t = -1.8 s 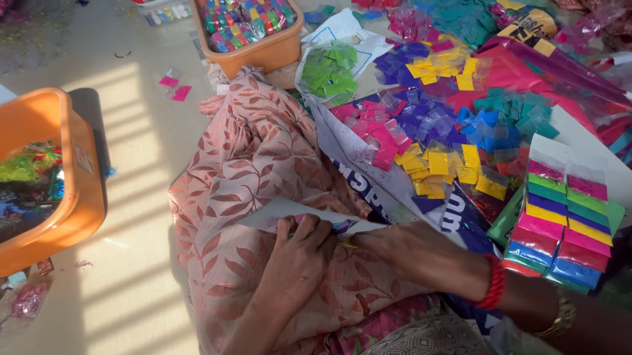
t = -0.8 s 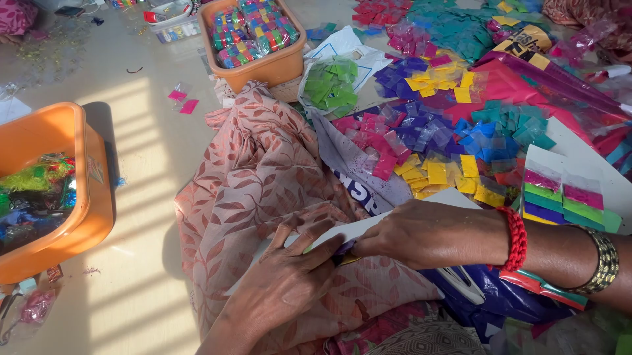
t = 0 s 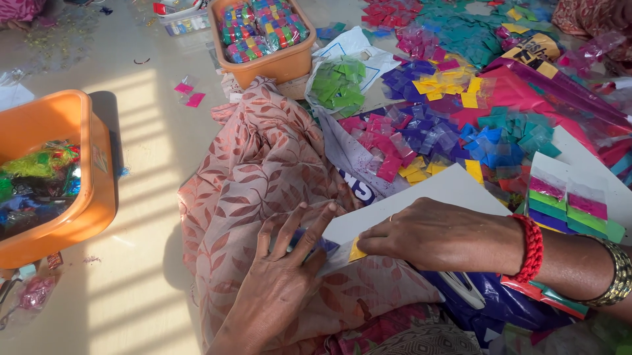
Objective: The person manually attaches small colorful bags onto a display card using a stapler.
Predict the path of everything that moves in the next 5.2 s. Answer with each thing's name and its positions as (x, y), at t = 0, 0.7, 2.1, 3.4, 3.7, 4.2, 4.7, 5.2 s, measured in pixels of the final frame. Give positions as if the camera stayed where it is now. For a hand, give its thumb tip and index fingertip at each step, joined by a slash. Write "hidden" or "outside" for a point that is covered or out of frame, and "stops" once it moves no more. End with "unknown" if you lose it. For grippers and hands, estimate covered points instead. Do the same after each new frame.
white display card with attached packets: (390, 219) (377, 261) (365, 253) (327, 261) (326, 257) (342, 256) (349, 257) (354, 261)
small metal stapler: (462, 289) hidden hidden (461, 278) (454, 262) (392, 282) (377, 279) hidden
yellow powder packet: (357, 250) (373, 287) (363, 264) (351, 256) (351, 252) (367, 250) (367, 252) (373, 254)
left hand: (318, 275)/(314, 255) (350, 320)/(341, 286) (328, 295)/(327, 274) (315, 288)/(316, 257) (319, 278)/(316, 254) (344, 277)/(339, 266) (351, 281)/(346, 272) (362, 302)/(353, 274)
right hand: (393, 253)/(368, 249) (400, 311)/(372, 286) (412, 279)/(371, 256) (459, 275)/(454, 266) (467, 279)/(455, 243) (403, 307)/(396, 250) (391, 296)/(385, 251) (386, 293)/(381, 266)

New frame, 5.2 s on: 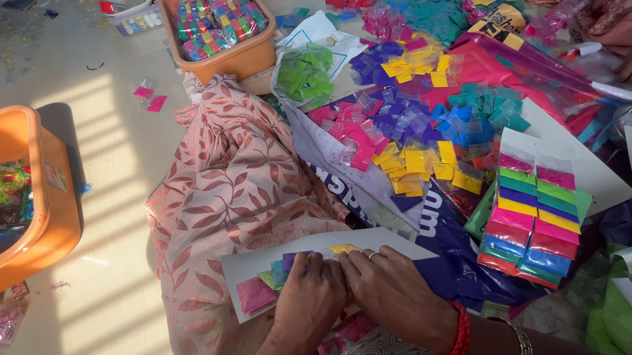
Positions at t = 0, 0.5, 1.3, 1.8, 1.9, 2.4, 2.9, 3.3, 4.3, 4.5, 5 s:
white display card with attached packets: (324, 258) (325, 265) (322, 274) (322, 274) (321, 273) (274, 242) (276, 236) (276, 238) (310, 273) stops
small metal stapler: hidden hidden hidden hidden hidden hidden (343, 237) (373, 234) (431, 273) stops
yellow powder packet: (344, 249) (344, 260) (349, 269) (348, 269) (347, 268) hidden hidden hidden (331, 286) stops
left hand: (337, 299)/(325, 272) (333, 296)/(321, 273) (332, 305)/(325, 294) (334, 304)/(325, 298) (331, 304)/(324, 294) (311, 247)/(309, 242) (316, 235)/(316, 218) (307, 228)/(309, 219) (311, 326)/(305, 309) (310, 328)/(306, 309) (319, 329)/(316, 302)
right hand: (356, 289)/(350, 261) (352, 300)/(342, 268) (353, 304)/(343, 276) (353, 304)/(343, 278) (353, 304)/(343, 275) (340, 268)/(328, 232) (336, 259)/(330, 225) (372, 261)/(362, 213) (428, 252)/(435, 236) (417, 239)/(417, 229) (399, 254)/(396, 242)

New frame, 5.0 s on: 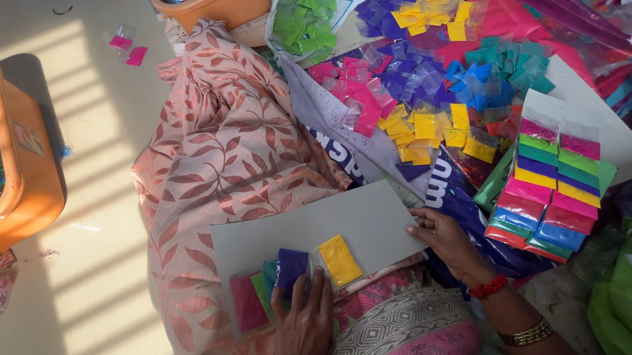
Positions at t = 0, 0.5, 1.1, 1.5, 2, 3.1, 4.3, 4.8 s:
white display card with attached packets: (316, 245) (316, 246) (307, 249) (316, 244) (312, 246) (306, 240) (313, 250) (301, 240)
yellow powder packet: (340, 260) (338, 261) (333, 261) (337, 264) (339, 260) (319, 261) (322, 267) (310, 253)
left hand: (325, 303)/(322, 276) (328, 300)/(322, 278) (330, 295)/(328, 269) (333, 280)/(331, 272) (336, 283)/(333, 269) (332, 286)/(319, 266) (322, 269)/(317, 265) (320, 268)/(314, 263)
right hand: (409, 228)/(405, 214) (407, 231)/(404, 215) (405, 234)/(405, 215) (413, 229)/(410, 210) (414, 230)/(409, 223) (414, 261)/(403, 260) (370, 125)/(387, 120) (377, 131)/(380, 129)

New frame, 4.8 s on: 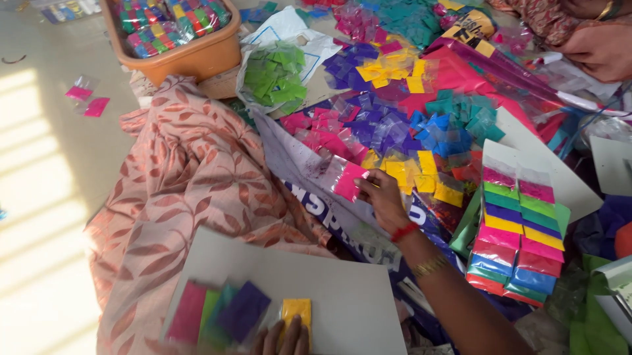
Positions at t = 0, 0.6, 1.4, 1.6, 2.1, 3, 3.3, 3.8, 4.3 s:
white display card with attached packets: (286, 301) (299, 299) stops
yellow powder packet: (296, 316) (301, 312) (299, 314) (289, 308) (273, 309) (271, 304) (273, 302) (268, 305) (267, 307)
pink powder packet: (348, 180) (365, 322) (357, 329) (343, 328) (317, 323) (313, 328) stops
left hand: (307, 331)/(301, 327) (313, 353)/(301, 324) outside/(307, 332) (286, 345)/(288, 321) (261, 321)/(265, 310) (269, 327)/(268, 312) (269, 350)/(275, 319) outside/(280, 339) outside/(282, 337)
right hand: (360, 182)/(363, 180) (370, 319)/(363, 300) (363, 325)/(356, 304) (351, 324)/(345, 302) (323, 320)/(320, 298) (317, 326)/(319, 302) (317, 326)/(318, 302) stops

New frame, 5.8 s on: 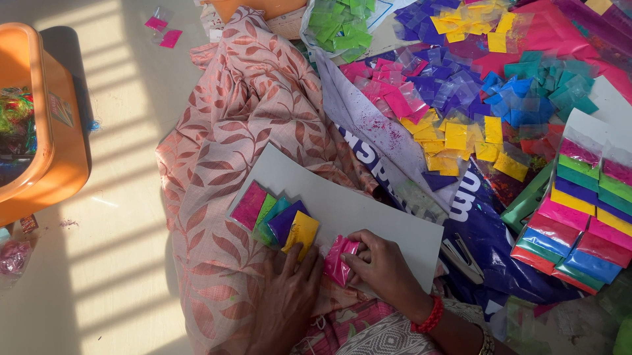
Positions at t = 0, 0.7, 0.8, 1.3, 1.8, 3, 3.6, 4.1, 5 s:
white display card with attached packets: (334, 231) (338, 227) (337, 227) (338, 228) (337, 228) (321, 201) (333, 207) (356, 214) (352, 210)
small metal stapler: (462, 259) (462, 259) (462, 259) (462, 259) (462, 259) hidden hidden (449, 254) (485, 273)
yellow powder packet: (301, 234) (303, 234) (303, 234) (302, 233) (304, 231) hidden (326, 203) (335, 209) (334, 208)
pink powder packet: (341, 259) (340, 252) (343, 249) (342, 248) (345, 244) (365, 205) (375, 211) (391, 217) (388, 210)
left hand: (321, 292)/(316, 254) (318, 289)/(319, 256) (328, 297)/(319, 259) (326, 297)/(317, 260) (334, 298)/(318, 265) (341, 230)/(344, 217) (349, 234)/(347, 224) (352, 238)/(352, 231) (350, 235)/(352, 220)
right hand: (344, 257)/(345, 241) (339, 282)/(334, 258) (339, 293)/(332, 270) (340, 289)/(336, 274) (338, 286)/(337, 259) (393, 213)/(371, 204) (403, 228)/(382, 211) (452, 258)/(461, 236) (514, 258)/(467, 246)

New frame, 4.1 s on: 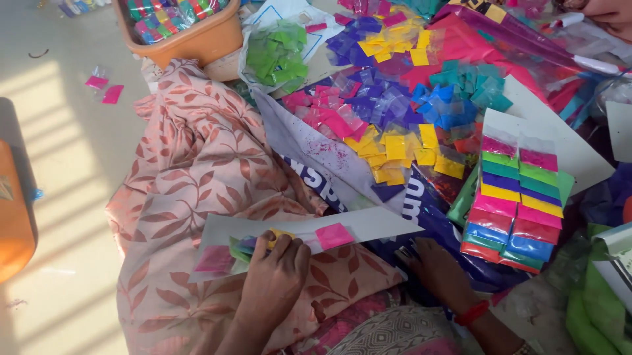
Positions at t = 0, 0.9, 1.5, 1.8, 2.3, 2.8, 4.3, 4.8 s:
white display card with attached packets: (301, 239) (298, 234) (308, 238) (306, 236) (307, 236) (311, 236) (285, 215) (290, 211)
small metal stapler: (407, 257) (432, 273) (334, 260) (334, 258) hidden hidden hidden (366, 221)
yellow powder packet: (279, 237) (280, 235) (290, 239) (291, 238) (293, 241) (291, 241) (280, 209) hidden
pink powder packet: (334, 236) (332, 230) (337, 233) (334, 230) (334, 231) (335, 232) hidden (326, 198)
left hand: (300, 263)/(299, 255) (299, 260)/(299, 244) (315, 262)/(311, 253) (318, 265)/(314, 252) (324, 267)/(319, 255) (319, 266)/(315, 255) (312, 228)/(310, 215) (300, 219)/(299, 210)
right hand: (408, 262)/(413, 239) (448, 256)/(411, 250) (353, 278)/(337, 242) (348, 267)/(336, 238) (342, 262)/(334, 241) (345, 259)/(341, 248) (335, 218)/(338, 212) (357, 240)/(370, 199)

